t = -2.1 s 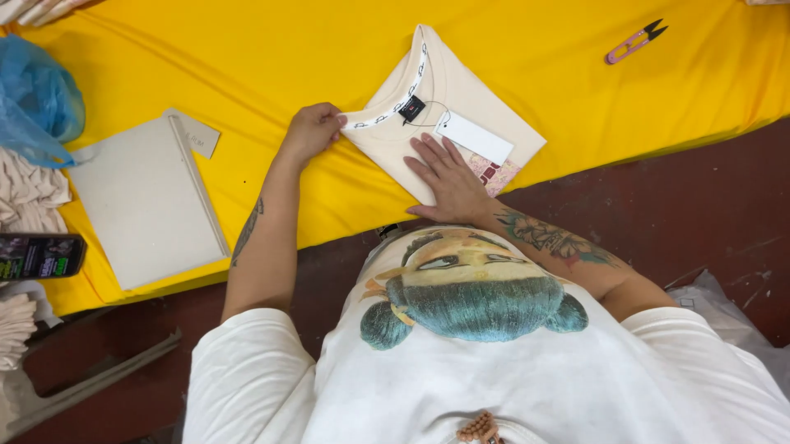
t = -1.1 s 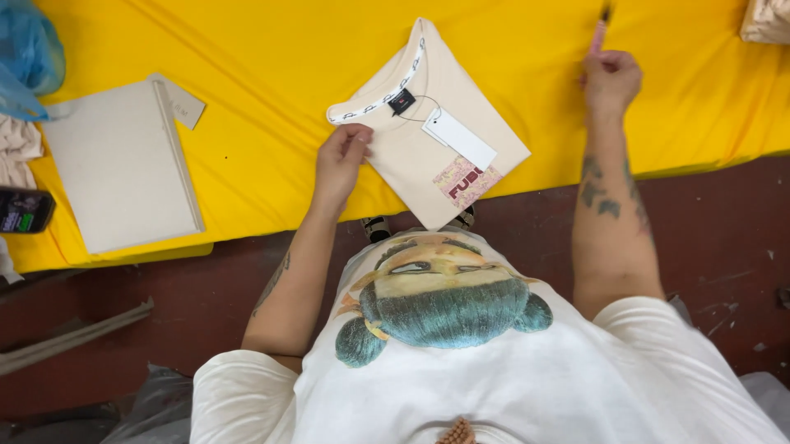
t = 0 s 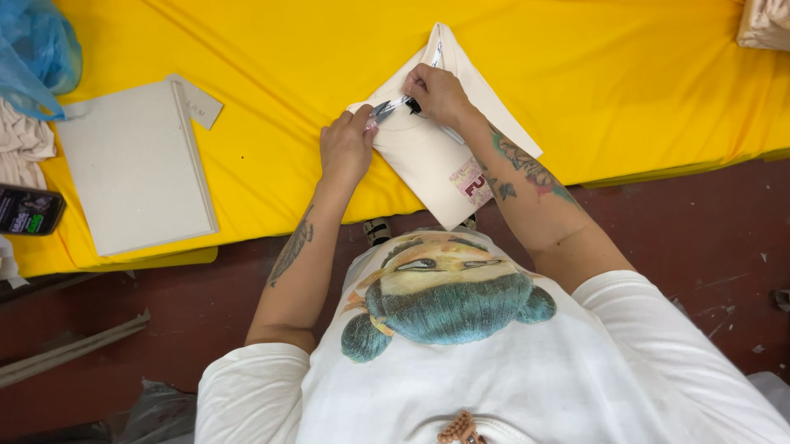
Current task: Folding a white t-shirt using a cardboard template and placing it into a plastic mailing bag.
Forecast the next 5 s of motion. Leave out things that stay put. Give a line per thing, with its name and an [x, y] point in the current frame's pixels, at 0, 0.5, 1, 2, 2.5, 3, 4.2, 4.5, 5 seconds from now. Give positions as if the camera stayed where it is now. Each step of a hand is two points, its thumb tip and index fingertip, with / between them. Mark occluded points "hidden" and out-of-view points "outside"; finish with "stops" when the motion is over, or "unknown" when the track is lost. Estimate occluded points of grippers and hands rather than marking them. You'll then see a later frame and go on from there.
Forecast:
pink thread snips: [375, 118] [385, 114] [366, 98] [397, 92] [373, 75] [333, 96] [348, 100] [353, 103] [370, 114]
left hand: [373, 126]/[370, 108] [381, 118]/[382, 110] [367, 108]/[364, 91] [398, 99]/[393, 91] [374, 82]/[373, 69] [337, 103]/[335, 89] [350, 109]/[342, 92] [355, 114]/[350, 94] [366, 122]/[368, 104]
right hand: [407, 86]/[408, 89] [409, 86]/[402, 89] [423, 81]/[418, 73] [419, 73]/[420, 77] [414, 77]/[415, 72] [401, 93]/[399, 94] [398, 111]/[400, 108] [393, 105]/[397, 105] [396, 96]/[399, 99]

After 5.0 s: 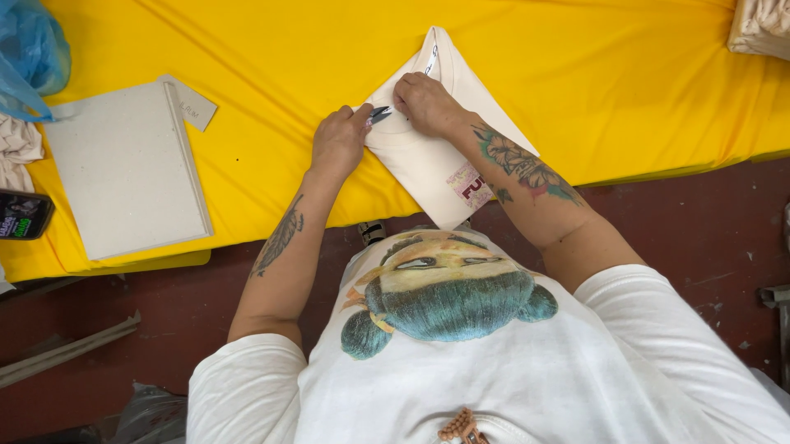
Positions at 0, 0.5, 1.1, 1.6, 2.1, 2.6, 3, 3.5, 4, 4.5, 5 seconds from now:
folded cream t-shirt with hang tag: [441, 138] [439, 135] [439, 134] [437, 133] [436, 128] [428, 124] [435, 124] stops
pink thread snips: [372, 118] [381, 113] [383, 112] [361, 93] [313, 99] [257, 91] [295, 116] stops
left hand: [367, 126]/[369, 108] [377, 121]/[379, 110] [379, 120]/[382, 100] [359, 104]/[359, 86] [316, 108]/[311, 91] [283, 105]/[270, 92] [338, 111]/[338, 109] [389, 112]/[389, 111] [327, 69]/[329, 65] [350, 100]/[365, 88] [347, 85]/[330, 64]
right hand: [396, 100]/[399, 103] [394, 95]/[400, 100] [398, 92]/[400, 101] [406, 69]/[406, 74] [403, 96]/[400, 100] [456, 120]/[471, 89] [408, 184]/[410, 147] [407, 186]/[410, 148] [409, 186]/[414, 147] [405, 185]/[408, 148] [439, 155]/[447, 125]

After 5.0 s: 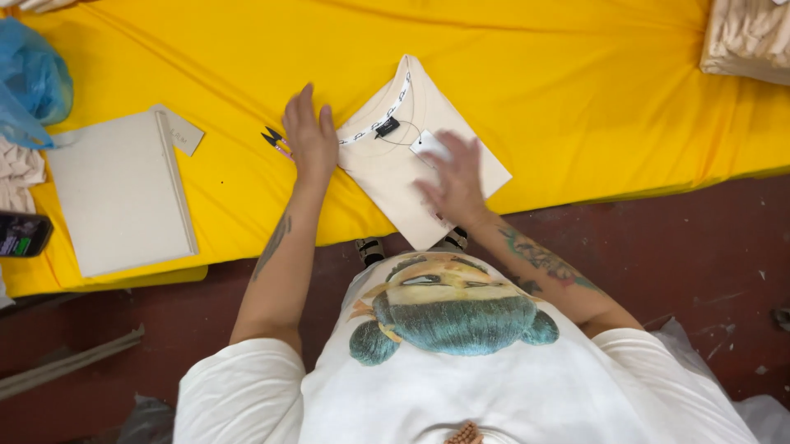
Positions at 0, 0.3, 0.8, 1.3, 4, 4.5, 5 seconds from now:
folded cream t-shirt with hang tag: [418, 152] [413, 158] [378, 11] outside stops
unfolded cream t-shirt: hidden hidden hidden hidden hidden outside [406, 274]
left hand: [327, 112]/[311, 92] [381, 196]/[355, 190] [324, 21]/outside [279, 62]/[287, 41] unknown
right hand: [416, 178]/[423, 150] [452, 150]/[455, 131] outside [407, 8]/outside [205, 251]/[207, 237] outside [389, 133]/[394, 144]

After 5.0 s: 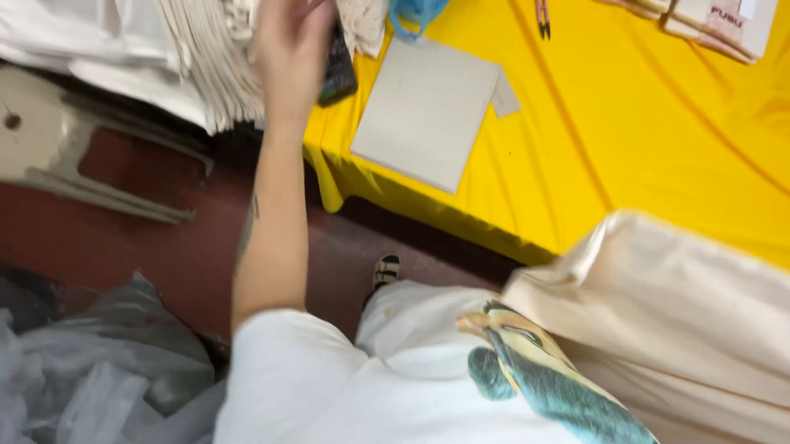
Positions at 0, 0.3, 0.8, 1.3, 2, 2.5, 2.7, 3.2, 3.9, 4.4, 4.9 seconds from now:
unfolded cream t-shirt: [654, 321] [640, 316] [550, 256] [535, 264] stops
black smartphone: [337, 68] [337, 68] [325, 40] [322, 38] [331, 42] [332, 43] [332, 43] [331, 42] [326, 41] stops
left hand: [322, 8]/outside [308, 47]/[283, 21] [333, 50]/[285, 18] [339, 61]/[288, 36] [300, 3]/[291, 9] [299, 3]/[290, 4] [299, 4]/[292, 6] [298, 5]/[287, 2] [315, 43]/[291, 34] [341, 82]/[291, 51] [346, 72]/[291, 50]
right hand: [768, 209]/[771, 220] [713, 263]/[706, 265] [599, 230]/[600, 235] [595, 238]/[598, 235] stops

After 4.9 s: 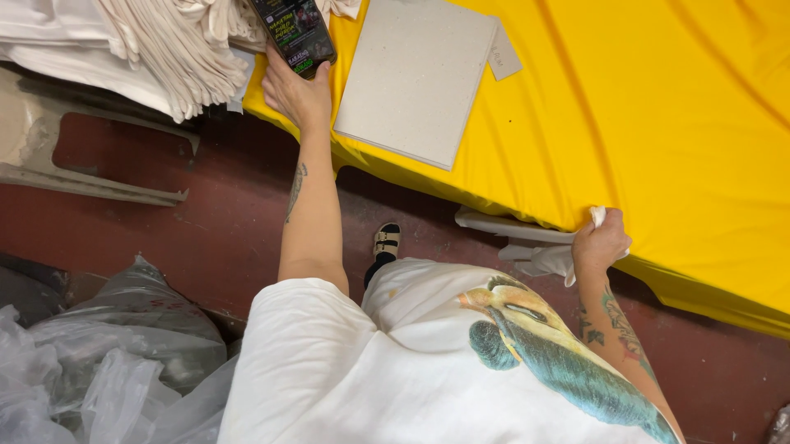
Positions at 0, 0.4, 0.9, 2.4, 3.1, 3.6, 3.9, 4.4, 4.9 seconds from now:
left hand: [327, 63]/[265, 45] [323, 66]/[264, 45] [313, 66]/[264, 45] [277, 28]/[262, 30] [319, 53]/[264, 41] [310, 53]/[264, 40] [303, 57]/[266, 44] [293, 54]/[264, 45] [288, 52]/[266, 44]

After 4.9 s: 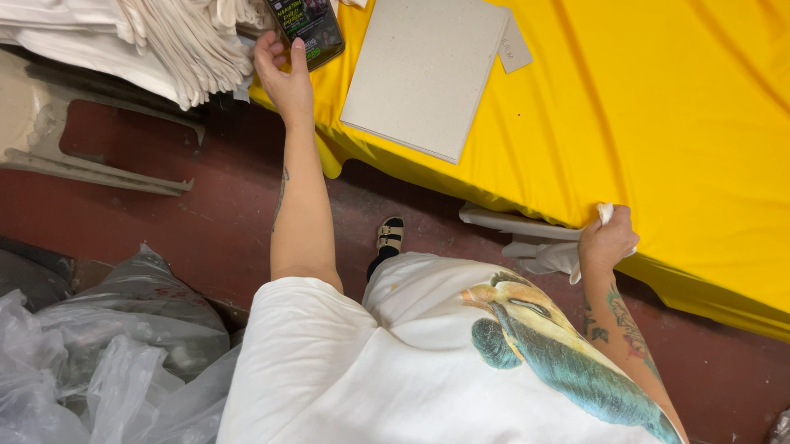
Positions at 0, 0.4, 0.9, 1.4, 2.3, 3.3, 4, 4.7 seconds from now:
left hand: [296, 42]/[274, 33] [299, 29]/[267, 17] outside [295, 1]/outside [269, 13]/[251, 4] [275, 12]/[252, 3] [273, 11]/outside [308, 40]/[267, 21]

